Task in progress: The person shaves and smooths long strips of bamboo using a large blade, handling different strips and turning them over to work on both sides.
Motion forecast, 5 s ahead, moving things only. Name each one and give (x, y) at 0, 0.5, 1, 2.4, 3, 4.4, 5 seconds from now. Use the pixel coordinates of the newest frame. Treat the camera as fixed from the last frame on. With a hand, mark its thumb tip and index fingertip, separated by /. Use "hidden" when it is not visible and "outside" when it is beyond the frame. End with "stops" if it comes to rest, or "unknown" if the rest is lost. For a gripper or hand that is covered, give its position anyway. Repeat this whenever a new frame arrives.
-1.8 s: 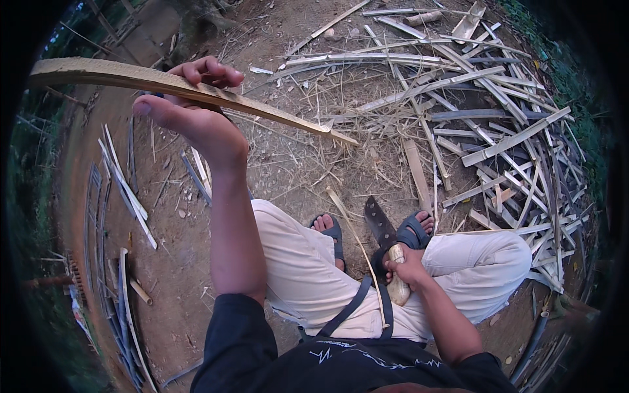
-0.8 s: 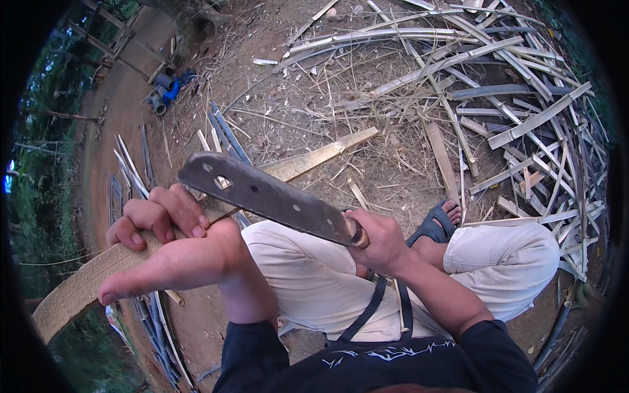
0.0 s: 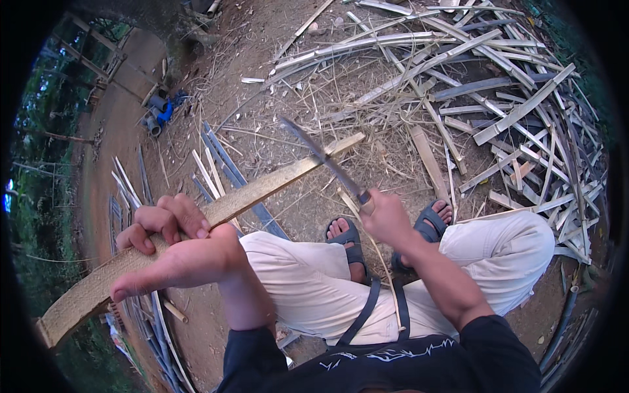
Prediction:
large knife with wooden handle: (342, 177) (323, 194) (383, 162) (393, 136) (344, 170) (319, 166) (398, 137)
long bamboo strip with dark outer skin: (221, 210) (225, 203) (231, 188) (244, 138) (283, 181) (243, 156) (240, 148)
left hand: (112, 305)/(149, 234) (108, 304)/(146, 228) (97, 282)/(138, 216) (100, 222)/(158, 161) (170, 323)/(195, 246) (120, 225)/(155, 182) (121, 208)/(159, 170)
right hand: (362, 214)/(369, 206) (370, 204)/(375, 194) (387, 184)/(390, 176) (396, 163)/(400, 165) (387, 189)/(390, 183) (361, 189)/(366, 184) (402, 165)/(407, 162)

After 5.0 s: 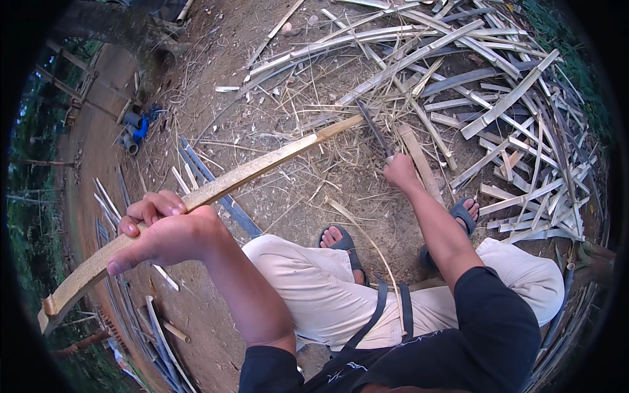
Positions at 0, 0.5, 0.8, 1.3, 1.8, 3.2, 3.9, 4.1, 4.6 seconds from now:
large knife with wooden handle: (380, 140) (393, 145) (421, 166) (423, 178) (423, 178) (420, 165) (410, 158) (403, 217) (396, 138)
long bamboo strip with dark outer skin: (221, 187) (197, 194) (171, 219) (207, 190) (353, 134) (360, 174) (373, 181) (379, 166) (372, 167)
left hand: (108, 276)/(137, 223) (103, 271)/(131, 217) (80, 271)/(106, 231) (39, 141)/(62, 109) (354, 227)/(373, 233) (354, 255)/(372, 270) (372, 245)/(391, 260) (382, 257)/(401, 269) (376, 267)/(394, 278)
right hand: (387, 168)/(392, 164) (397, 168)/(403, 167) (415, 176)/(426, 169) (376, 227)/(382, 244) (369, 172)/(362, 187) (408, 198)/(427, 178) (455, 185)/(453, 162) (436, 194)/(437, 184) (429, 151)/(431, 141)

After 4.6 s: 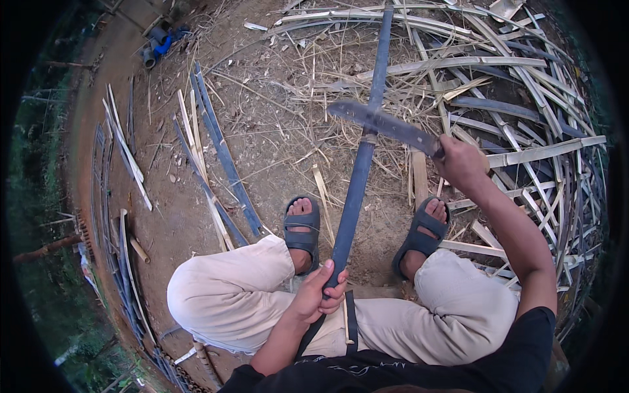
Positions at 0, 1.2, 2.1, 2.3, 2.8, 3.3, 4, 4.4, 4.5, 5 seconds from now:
large knife with wooden handle: (405, 135) (389, 196) (392, 165) (366, 239) (363, 239) (386, 195) (386, 157) (400, 108) (394, 120) (404, 100)
long bamboo strip with dark outer skin: (365, 155) (363, 170) (354, 186) (355, 181) (350, 197) (353, 225) (339, 215) (332, 214) (332, 210) (333, 207)
left hand: (327, 260)/(341, 279) (334, 266)/(344, 283) (326, 270)/(331, 286) (324, 272)/(330, 288) (318, 298)/(321, 316) (316, 312)/(320, 329) (285, 330)/(290, 347) (276, 339)/(283, 356) (275, 340)/(282, 358) (272, 338)/(278, 354)
right hand: (434, 163)/(440, 154) (431, 187)/(436, 177) (424, 197)/(431, 186) (412, 217)/(416, 208) (407, 223)/(411, 214) (422, 200)/(427, 188) (417, 172)/(423, 163) (425, 123)/(430, 119) (422, 125)/(426, 121) (428, 106)/(431, 104)

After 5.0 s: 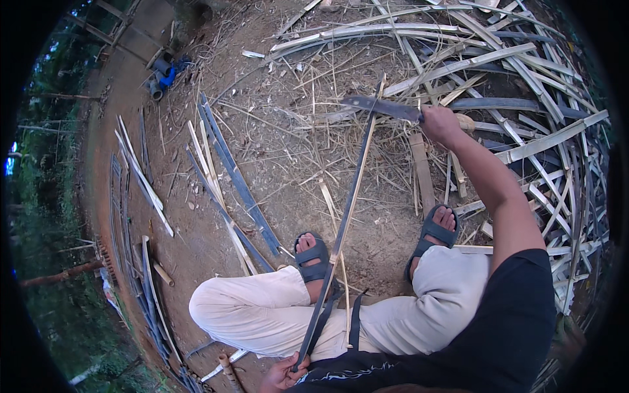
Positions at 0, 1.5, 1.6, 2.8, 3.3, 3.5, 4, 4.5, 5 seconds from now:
large knife with wooden handle: (403, 112) (401, 138) (387, 164) (407, 108) (382, 162) (384, 160) (373, 202) (375, 202) (403, 196)
long bamboo strip with dark outer skin: (343, 226) (351, 229) (348, 231) (346, 230) (331, 233) (333, 235) (334, 238) (342, 249) (356, 257)
left hand: (293, 351)/(298, 366) (312, 351)/(314, 356) (310, 352)/(312, 358) (292, 360)/(303, 370) (291, 361)/(284, 367) (300, 307)/(286, 298) (331, 226)/(338, 248) (331, 253)/(336, 278) (342, 269)/(345, 292)
right hand: (427, 115)/(430, 112) (425, 153)/(428, 148) (417, 160)/(418, 154) (428, 117)/(429, 120) (404, 176)/(409, 167) (405, 175)/(409, 167) (400, 205)/(401, 194) (400, 214)/(406, 200) (429, 192)/(431, 186)

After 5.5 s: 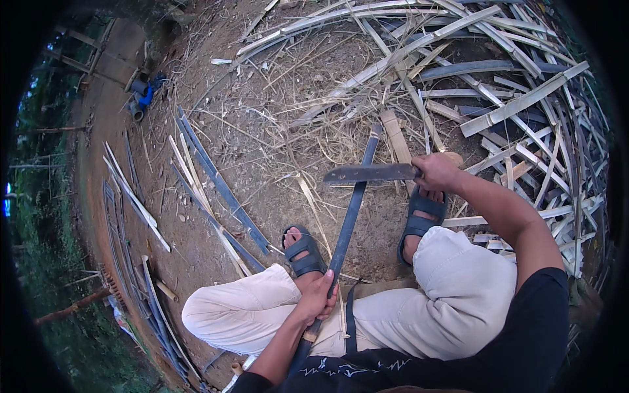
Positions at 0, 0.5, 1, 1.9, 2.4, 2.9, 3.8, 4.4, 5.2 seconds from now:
large knife with wooden handle: (393, 172) (401, 120) (384, 135) (383, 137) (381, 143) (391, 116) (386, 113) (385, 133) (390, 115)
long bamboo strip with dark outer skin: (343, 241) (330, 234) (331, 232) (327, 228) (331, 230) (333, 231) (328, 233) (333, 234) (337, 229)
left hand: (329, 268)/(333, 291) (323, 245)/(331, 268) (324, 241)/(332, 265) (321, 239)/(330, 262) (326, 239)/(335, 262) (328, 238)/(337, 263) (322, 237)/(330, 261) (329, 237)/(336, 260) (336, 233)/(337, 255)
right hand: (415, 176)/(418, 166) (420, 136)/(424, 129) (411, 136)/(413, 131) (406, 143)/(410, 137) (405, 143)/(409, 139) (413, 126)/(416, 123) (407, 126)/(411, 125) (407, 140)/(410, 136) (413, 121)/(414, 121)

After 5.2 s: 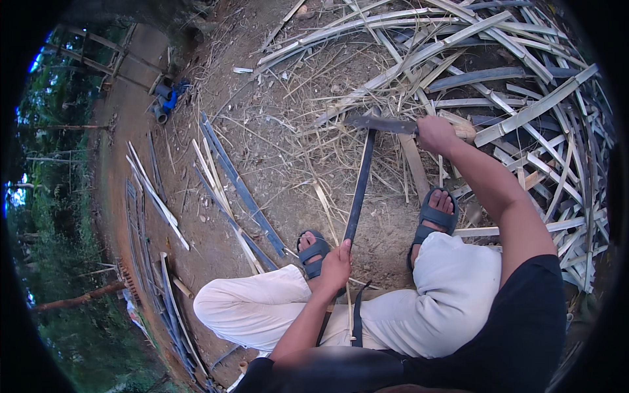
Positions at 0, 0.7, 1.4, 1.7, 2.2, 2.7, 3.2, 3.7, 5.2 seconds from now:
large knife with wooden handle: (405, 127) (415, 121) (394, 147) (394, 143) (365, 138) (325, 124) (370, 101) (381, 145) outside
long bamboo strip with dark outer skin: (349, 236) (344, 242) (344, 232) (300, 250) (109, 213) (137, 148) (199, 118) (187, 201) (244, 0)
left hand: (348, 239)/(349, 260) (342, 238)/(347, 261) (340, 208)/(352, 233) (292, 248)/(301, 279) (80, 184)/(115, 198) (136, 165)/(179, 134) (58, 226)/(86, 160) (46, 237)/(56, 224) (60, 222)/(87, 215)
right hand: (427, 133)/(428, 133) (434, 133)/(437, 130) (416, 167)/(422, 162) (408, 166)/(417, 166) (378, 163)/(389, 165) (342, 190)/(352, 156) (383, 156)/(394, 141) (412, 184)/(415, 163) (264, 32)/(299, 26)

